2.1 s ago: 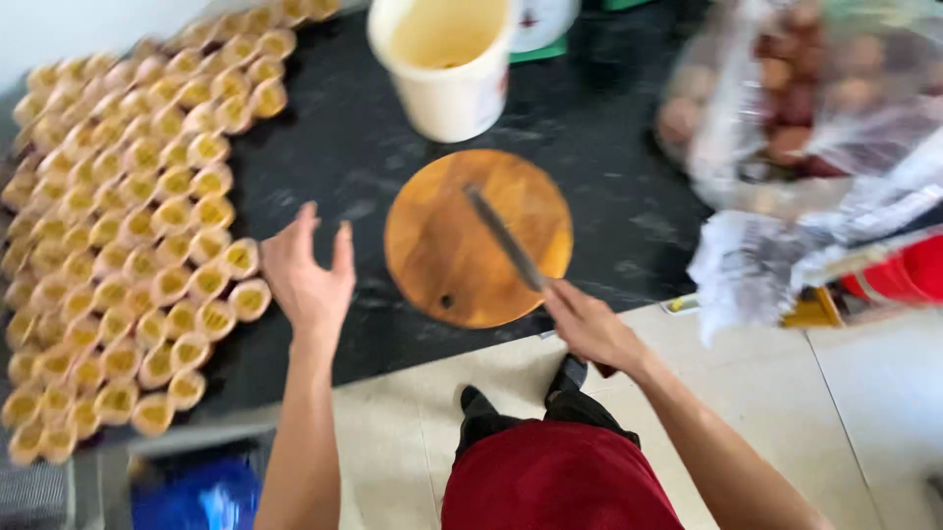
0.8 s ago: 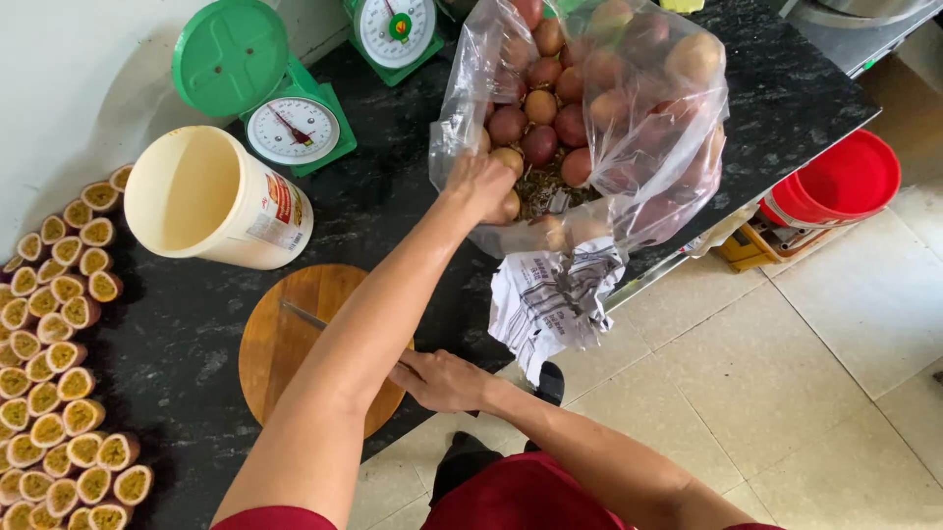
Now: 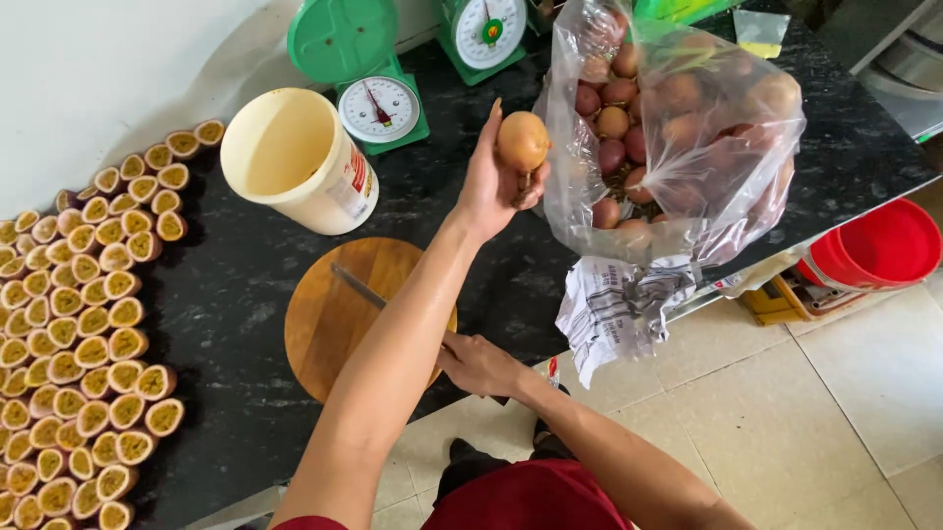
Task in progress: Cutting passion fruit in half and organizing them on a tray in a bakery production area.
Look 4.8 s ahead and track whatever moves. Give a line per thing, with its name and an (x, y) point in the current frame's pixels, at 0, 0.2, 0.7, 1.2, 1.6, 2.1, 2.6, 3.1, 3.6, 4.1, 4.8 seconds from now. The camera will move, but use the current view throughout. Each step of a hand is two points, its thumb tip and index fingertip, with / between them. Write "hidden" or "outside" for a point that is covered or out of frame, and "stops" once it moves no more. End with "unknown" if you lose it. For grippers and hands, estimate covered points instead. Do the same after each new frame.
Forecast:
kitchen knife with wooden handle: (368, 293) (379, 286) (405, 289) (404, 311) (404, 311) (404, 311) (371, 278) (325, 299) (293, 317) (311, 321) (332, 342)
yellow-orange passion fruit: (523, 140) (532, 140) (562, 156) (584, 180) (564, 174) (390, 260) (367, 310) (369, 303) (371, 297) stops
left hand: (492, 107)/(543, 151) (502, 101)/(544, 153) (543, 123)/(572, 166) (571, 145)/(596, 180) (542, 142)/(566, 188) (359, 230)/(394, 258) (335, 291)/(350, 298) (342, 295)/(351, 300) (356, 290)/(359, 296) (352, 288)/(356, 297) (345, 288)/(349, 295)
right hand: (434, 349)/(430, 343) (438, 345)/(438, 340) (473, 325)/(482, 310) (613, 165)/(613, 186) (611, 157)/(608, 197) (635, 169)/(646, 177) (464, 314)/(460, 270) (418, 329)/(421, 296) (387, 351)/(390, 324) (402, 369)/(407, 340) (413, 386)/(415, 352)

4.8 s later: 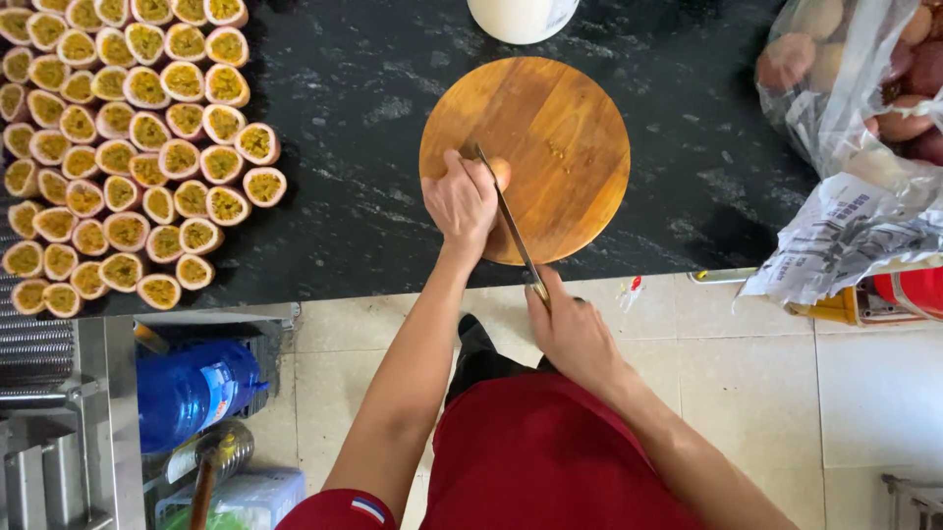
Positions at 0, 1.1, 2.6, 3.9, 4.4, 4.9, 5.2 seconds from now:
kitchen knife with wooden handle: (511, 228) (490, 251) (491, 282) (452, 219) (460, 200) (494, 256) (444, 188)
yellow-orange passion fruit: (491, 174) (351, 239) (135, 308) stops
passion fruit half: hidden (530, 211) (374, 191) (116, 343) stops
left hand: (469, 158)/(466, 168) (392, 235)/(358, 207) (408, 198)/(358, 158) (202, 248)/(131, 246) (743, 147)/(763, 119) (655, 126)/(668, 76) (656, 131)/(665, 94)
right hand: (529, 293)/(537, 257) (541, 294)/(554, 262) (554, 308)/(544, 304) (514, 268)/(516, 256) (502, 278)/(501, 260) (495, 280)/(492, 254) (496, 281)/(491, 250)

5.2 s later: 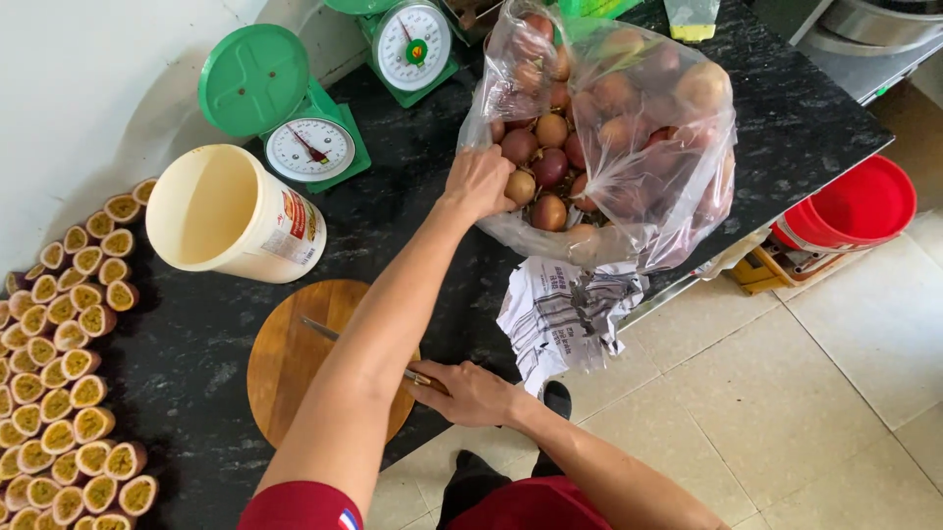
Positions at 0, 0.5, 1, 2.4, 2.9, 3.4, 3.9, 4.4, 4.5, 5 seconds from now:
kitchen knife with wooden handle: (330, 333) (308, 349) (418, 352) (324, 328) (353, 328) (321, 368) (304, 376) (305, 391) (310, 408) (320, 385)
orange-brown passion fruit: hidden (488, 128) (423, 171) (374, 269) (311, 371) (332, 360) (335, 360) (336, 356) stops
left hand: (509, 206)/(499, 178) (454, 117)/(499, 128) (394, 155)/(436, 178) (341, 245)/(381, 266) (284, 363)/(295, 365) (313, 353)/(316, 357) (317, 347)/(325, 356) (312, 350)/(317, 357) stops
right hand: (415, 389)/(409, 362) (399, 404)/(393, 384) (422, 365)/(420, 333) (569, 183)/(593, 194) (415, 375)/(405, 333) (374, 398)/(382, 378) (353, 408)/(365, 391) (357, 429)/(367, 415) (361, 448)/(366, 428) (370, 419)/(375, 406)

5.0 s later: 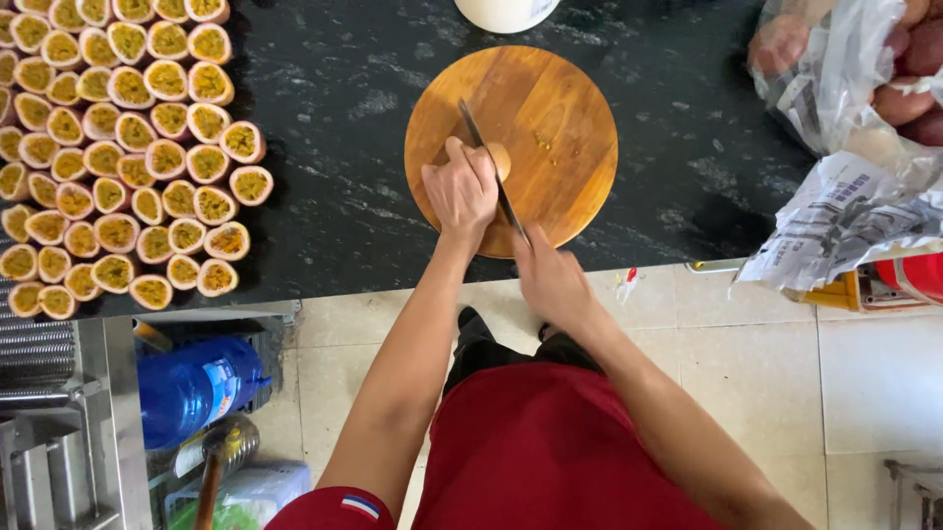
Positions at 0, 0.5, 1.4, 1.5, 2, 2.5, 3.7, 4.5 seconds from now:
kitchen knife with wooden handle: (500, 191) (537, 237) (556, 233) (557, 223) (556, 210) (558, 193) (538, 223) (551, 234)
orange-brown passion fruit: (491, 162) (465, 188) (331, 140) (300, 108) (222, 13) stops
passion fruit half: hidden (546, 219) (546, 219) (546, 219) (546, 219) (517, 197) (470, 141) (354, 45)
left hand: (474, 147)/(470, 162) (435, 170)/(431, 161) (371, 139)/(336, 117) (348, 113)/(311, 89) (345, 66)/(286, 25) (524, 231)/(526, 172) (460, 107)/(450, 136) (364, 63)/(328, 3)
right hand: (525, 251)/(529, 241) (565, 285)/(565, 273) (589, 286)/(590, 270) (591, 281)/(589, 273) (589, 273)/(589, 278) (587, 254)/(593, 246) (578, 290)/(576, 269) (581, 295)/(587, 287)

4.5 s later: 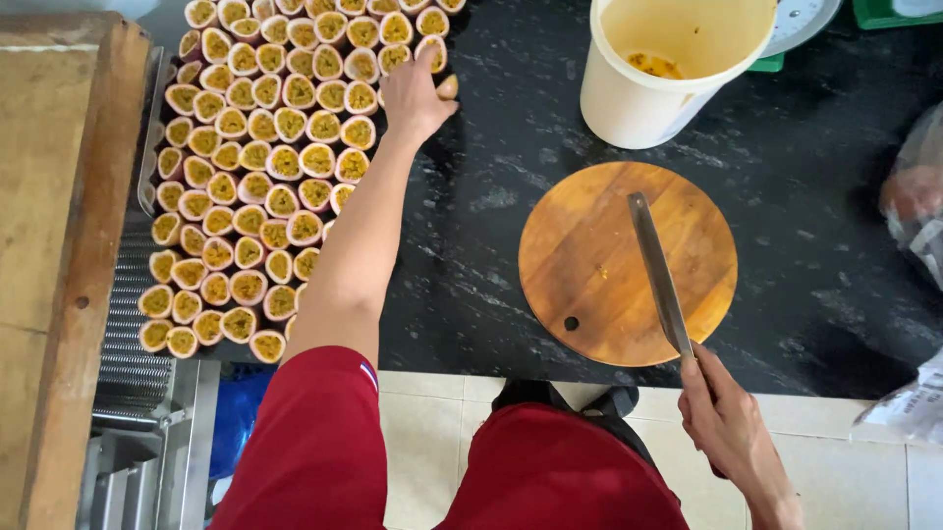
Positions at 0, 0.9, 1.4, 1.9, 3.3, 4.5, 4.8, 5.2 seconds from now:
kitchen knife with wooden handle: (665, 294) (653, 279) (657, 278) (659, 277) (657, 271) (681, 277) (623, 211) (655, 252)
passion fruit half: (446, 88) (464, 98) (472, 95) (472, 95) (444, 72) hidden hidden hidden
left hand: (455, 105)/(431, 49) (465, 113)/(456, 61) (438, 94)/(437, 82) (436, 92)/(438, 86) (453, 96)/(444, 35) (784, 173)/(841, 184) outside outside
right hand: (683, 358)/(681, 348) (670, 345)/(672, 339) (673, 344)/(678, 337) (672, 342)/(677, 340) (672, 336)/(678, 330) (668, 320)/(684, 278) (627, 306)/(629, 312) (781, 402)/(780, 348)

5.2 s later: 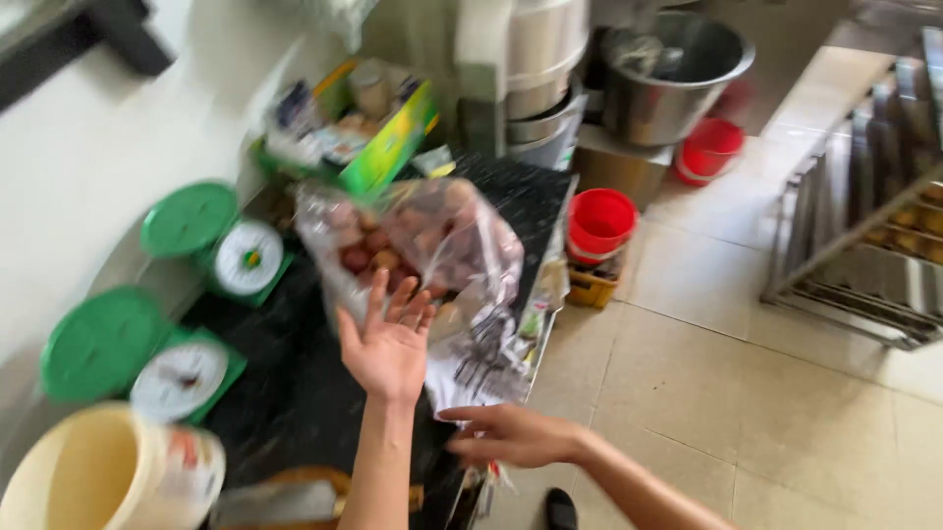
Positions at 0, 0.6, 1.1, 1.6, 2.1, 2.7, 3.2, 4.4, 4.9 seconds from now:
left hand: (337, 311)/(385, 274) (623, 237)/(660, 248) (857, 250)/(885, 268) outside outside outside outside outside outside
right hand: (460, 450)/(437, 418) (852, 346)/(826, 330) outside outside outside outside outside outside outside

